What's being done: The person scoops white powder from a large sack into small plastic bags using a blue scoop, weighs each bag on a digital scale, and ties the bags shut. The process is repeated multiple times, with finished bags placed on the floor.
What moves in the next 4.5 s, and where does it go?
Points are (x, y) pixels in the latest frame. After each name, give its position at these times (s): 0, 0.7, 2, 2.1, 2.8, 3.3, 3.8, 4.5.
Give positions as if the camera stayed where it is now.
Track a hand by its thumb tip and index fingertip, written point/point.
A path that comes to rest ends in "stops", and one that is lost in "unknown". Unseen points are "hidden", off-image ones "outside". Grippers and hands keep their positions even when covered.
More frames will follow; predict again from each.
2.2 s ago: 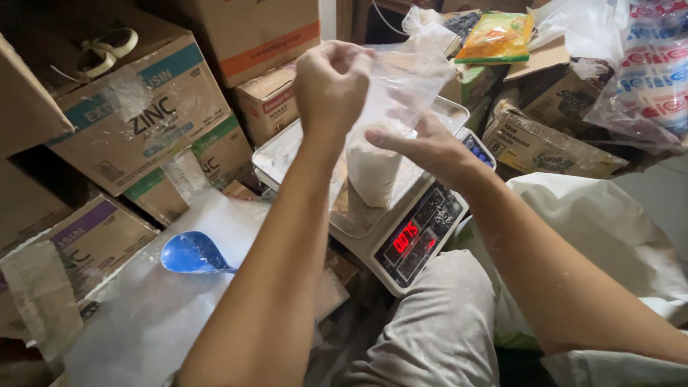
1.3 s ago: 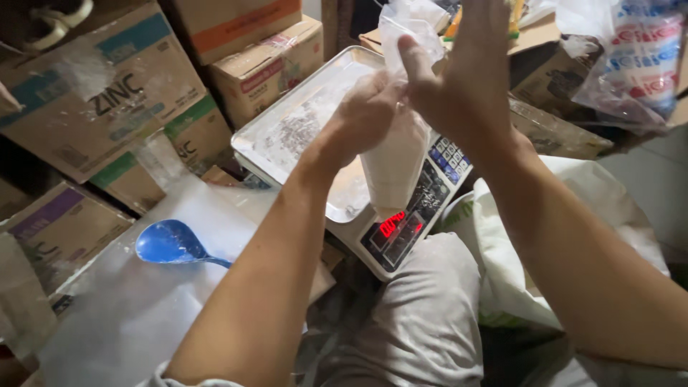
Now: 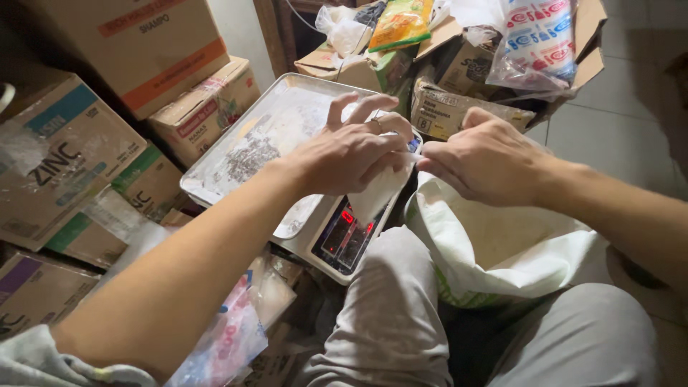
small plastic bag of white powder: (378, 188) (534, 131) (413, 250) (412, 256) (399, 276) (397, 277) (398, 268) (412, 258)
left hand: (389, 162)/(395, 169) (442, 105)/(446, 109) (418, 196)/(426, 192) (416, 202)/(422, 195) (385, 234)/(383, 224) (388, 242)/(378, 211) (403, 197)/(401, 188) (418, 208)/(436, 218)
right hand: (423, 171)/(444, 169) (465, 145)/(448, 141) (443, 189)/(432, 204) (439, 190)/(427, 195) (403, 229)/(391, 221) (392, 226)/(399, 212) (391, 238)/(387, 212) (418, 182)/(414, 170)

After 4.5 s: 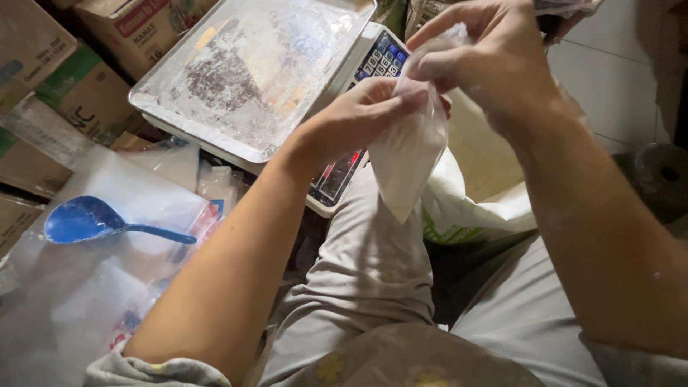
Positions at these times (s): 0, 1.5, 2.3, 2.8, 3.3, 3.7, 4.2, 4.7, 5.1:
small plastic bag of white powder: (407, 156) (397, 153) (399, 169) (406, 154) (559, 60) (427, 109) (433, 126) (412, 176) (408, 181)
left hand: (421, 95)/(438, 113) (419, 88)/(419, 110) (437, 129)/(430, 137) (470, 113)/(460, 95) (452, 77)/(461, 41) (427, 60)/(414, 73) (441, 69)/(450, 70) (422, 113)/(418, 110) (393, 124)/(400, 107)
right hand: (425, 65)/(421, 50) (429, 81)/(422, 9) (462, 125)/(458, 102) (487, 110)/(471, 125) (462, 71)/(455, 62) (424, 87)/(420, 116) (459, 69)/(451, 100) (442, 98)/(427, 110) (410, 127)/(402, 116)

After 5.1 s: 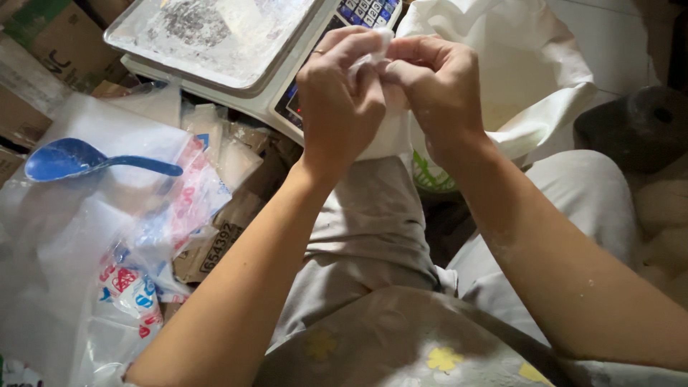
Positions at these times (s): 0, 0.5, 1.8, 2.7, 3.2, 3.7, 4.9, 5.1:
small plastic bag of white powder: (391, 124) (373, 128) (387, 125) (381, 131) (388, 146) (374, 131) (383, 152) (383, 153)
left hand: (371, 60)/(377, 41) (371, 40)/(345, 9) (384, 69)/(377, 57) (376, 65)/(369, 72) (388, 56)/(380, 55) (371, 65)/(380, 51) (375, 59)/(373, 45) (378, 54)/(386, 54)
right hand: (390, 66)/(381, 55) (380, 52)/(385, 52) (403, 69)/(391, 59) (397, 94)/(401, 86) (386, 89)/(382, 83) (381, 49)/(397, 72) (352, 64)/(356, 56) (335, 82)/(329, 72)

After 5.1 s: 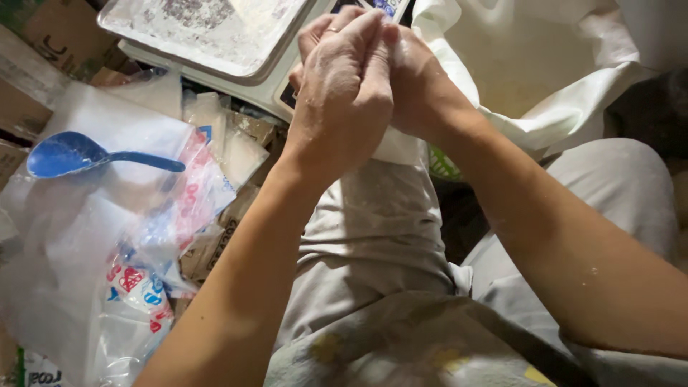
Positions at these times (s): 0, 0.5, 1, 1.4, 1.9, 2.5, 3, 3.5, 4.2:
small plastic bag of white powder: (396, 142) (381, 117) (401, 88) (550, 95) outside outside outside outside hidden
left hand: (389, 30)/(398, 29) outside/(412, 7) (336, 2)/(395, 22) outside outside/(683, 154) outside outside outside outside
right hand: (342, 63)/(335, 52) (367, 99)/(359, 48) (391, 120)/(410, 54) (575, 86)/(552, 61) outside outside outside outside outside

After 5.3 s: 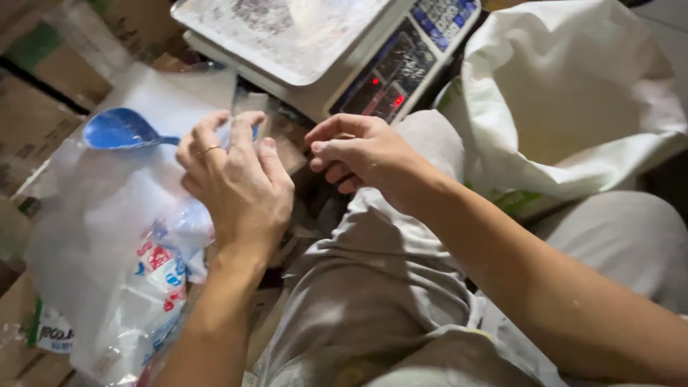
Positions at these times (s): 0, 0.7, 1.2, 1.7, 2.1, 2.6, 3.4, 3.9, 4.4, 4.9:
blue plastic scoop: (127, 131) (157, 114) (148, 119) (156, 113) (151, 115) (147, 120) (118, 125) stops
empty clear plastic bag: hidden hidden hidden hidden hidden hidden (213, 183) (217, 183) (248, 160) (253, 155)
stack of large translucent plastic bags: (102, 215) (98, 227) (83, 224) (87, 223) (82, 228) (80, 235) (76, 252) stops
left hand: (269, 144)/(261, 122) (202, 174)/(186, 148) (235, 214)/(222, 181) (251, 228)/(229, 177) (209, 182)/(217, 170) (191, 177)/(215, 170) (139, 181)/(146, 184) (139, 180)/(146, 180) (151, 177)/(157, 182) (158, 172)/(163, 180)
right hand: (317, 146)/(310, 143) (260, 184)/(278, 139) (264, 174)/(282, 182) (262, 180)/(269, 193) (268, 179)/(265, 177) (258, 180)/(271, 176) (225, 158)/(231, 174) (236, 162)/(250, 166) (275, 107)/(276, 125) (299, 119)/(281, 121)

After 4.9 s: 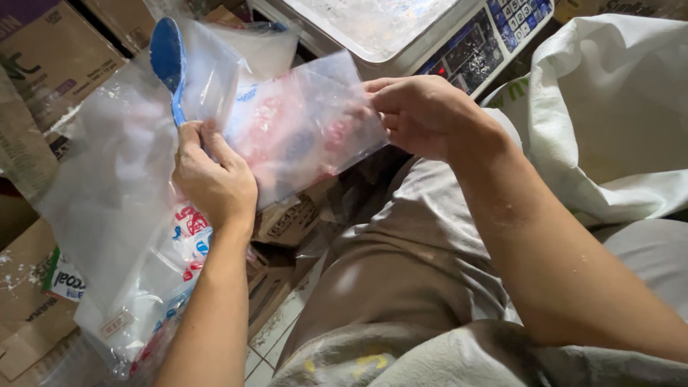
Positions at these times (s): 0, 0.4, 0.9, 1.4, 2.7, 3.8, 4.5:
blue plastic scoop: (170, 62) (173, 61) (172, 59) (172, 57) (494, 152) stops
empty clear plastic bag: (310, 124) (314, 128) (310, 129) (322, 123) (632, 115) outside (639, 152)
stack of large translucent plastic bags: (118, 185) (120, 181) (119, 180) (116, 176) (286, 97) stops
left hand: (209, 122)/(210, 131) (214, 122)/(214, 131) (213, 123)/(216, 133) (210, 120)/(210, 129) (644, 95)/(578, 78) (617, 110)/(622, 110) (650, 155)/(635, 125)
right hand: (366, 96)/(346, 95) (367, 80)/(351, 95) (351, 109)/(343, 99) (384, 85)/(380, 89) outside outside (613, 173)/(644, 154)

